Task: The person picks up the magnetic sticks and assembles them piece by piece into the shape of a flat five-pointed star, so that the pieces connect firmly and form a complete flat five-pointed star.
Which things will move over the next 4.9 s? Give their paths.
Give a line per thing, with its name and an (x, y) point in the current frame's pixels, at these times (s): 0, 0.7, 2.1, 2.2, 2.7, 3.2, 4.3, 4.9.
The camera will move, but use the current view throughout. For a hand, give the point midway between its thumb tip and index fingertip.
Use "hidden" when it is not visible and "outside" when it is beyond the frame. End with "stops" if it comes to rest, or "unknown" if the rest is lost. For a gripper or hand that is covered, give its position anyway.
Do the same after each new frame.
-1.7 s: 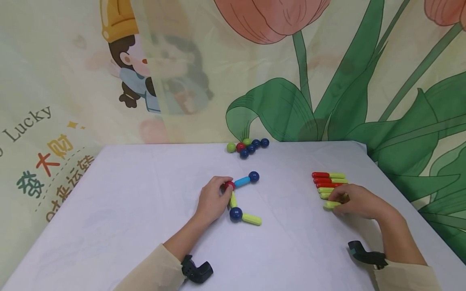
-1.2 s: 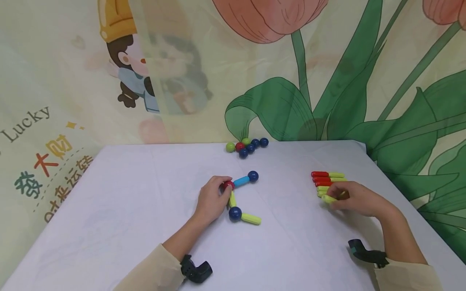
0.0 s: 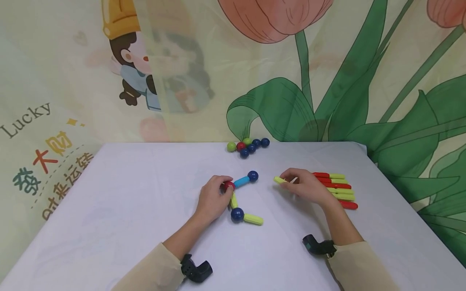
magnetic stick and ball assembly: (235, 201) (236, 203) (233, 217) (233, 217) (231, 215) (225, 207) stops
yellow-green magnetic stick: (281, 181) (267, 178) (247, 181) (246, 181) (242, 180) (235, 177) stops
dark blue magnetic ball: (245, 153) (245, 153) (245, 153) (245, 153) (245, 153) (245, 153) (249, 164) (248, 173)
left hand: (232, 184) (231, 186) (234, 184) (234, 183) (230, 181) (221, 176) stops
right hand: (280, 183) (265, 180) (246, 183) (245, 183) (247, 176) (247, 155) (248, 164) (247, 173)

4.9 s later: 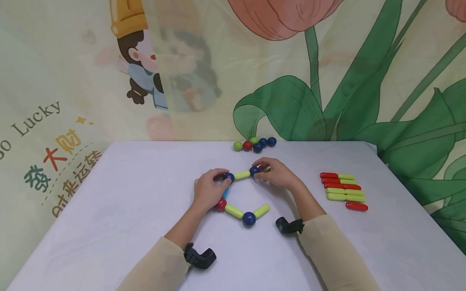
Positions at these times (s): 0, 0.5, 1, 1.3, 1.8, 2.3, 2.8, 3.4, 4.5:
red magnetic stick: (357, 207) (357, 207) (357, 207) (357, 207) (357, 207) (357, 207) (355, 206) (347, 197) (288, 179)
right hand: (253, 171) (255, 173) (275, 174) (291, 178) (320, 179) (349, 195) (357, 208) (348, 201) (287, 182)

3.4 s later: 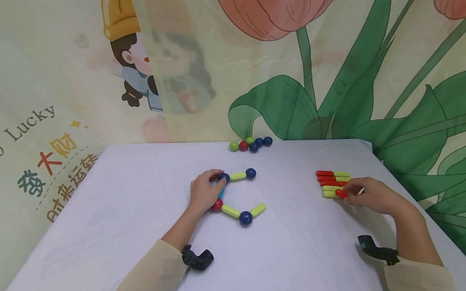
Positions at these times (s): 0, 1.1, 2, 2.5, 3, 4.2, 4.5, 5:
magnetic stick and ball assembly: (229, 209) (229, 209) (229, 209) (235, 212) (237, 219) (240, 217) (242, 212) (244, 210)
yellow-green magnetic stick: (238, 175) (238, 175) (238, 175) (236, 183) (228, 195) (224, 197) stops
dark blue magnetic ball: (250, 173) (250, 173) (250, 173) (247, 176) (236, 184) (232, 184) stops
red magnetic stick: (342, 194) (284, 178) (263, 177) (260, 177) (249, 182) (245, 181) stops
left hand: (224, 176) (224, 176) (224, 176) (226, 181) (234, 181) stops
right hand: (344, 199) (283, 181) (263, 180) (258, 179) (249, 184) (259, 202) (256, 191) (250, 184)

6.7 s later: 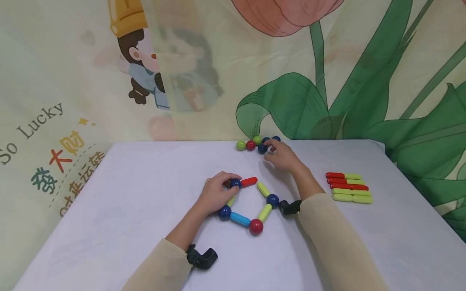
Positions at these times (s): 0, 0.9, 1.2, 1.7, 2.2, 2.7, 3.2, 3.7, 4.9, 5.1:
dark blue magnetic ball: (263, 149) (266, 164) (266, 167) (264, 171) (261, 175) (260, 175) (260, 176) (262, 179) (266, 182) (265, 182)
right hand: (263, 150) (263, 165) (263, 167) (261, 172) (258, 175) (259, 177) (261, 180) (263, 184) (268, 187) (273, 188)

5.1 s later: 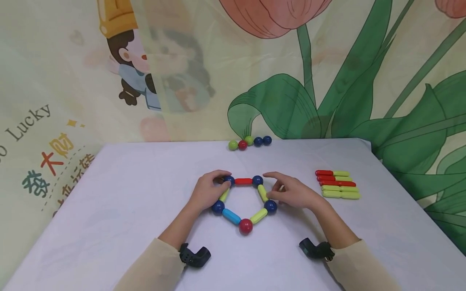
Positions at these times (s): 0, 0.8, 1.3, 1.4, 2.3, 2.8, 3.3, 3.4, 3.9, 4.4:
yellow-green magnetic stick: (332, 194) (332, 194) (332, 194) (332, 194) (332, 198) (330, 195) (305, 180) (302, 180) (284, 175) (273, 179)
right hand: (264, 187) (306, 175) (327, 182) (330, 185) (333, 200) (333, 199) (306, 185) (302, 183) (285, 177) (273, 182)

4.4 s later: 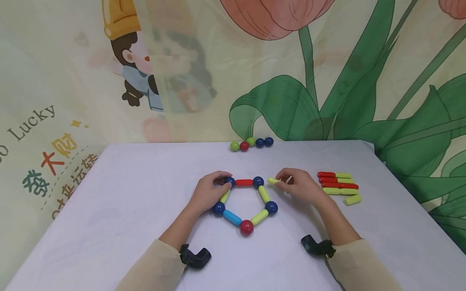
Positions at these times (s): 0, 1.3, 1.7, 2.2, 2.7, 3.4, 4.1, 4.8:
yellow-green magnetic stick: (352, 200) (352, 200) (352, 200) (352, 200) (352, 200) (353, 201) (355, 203) (343, 203)
right hand: (275, 183) (289, 179) (300, 178) (311, 176) (330, 184) (349, 197) (356, 204) (354, 193)

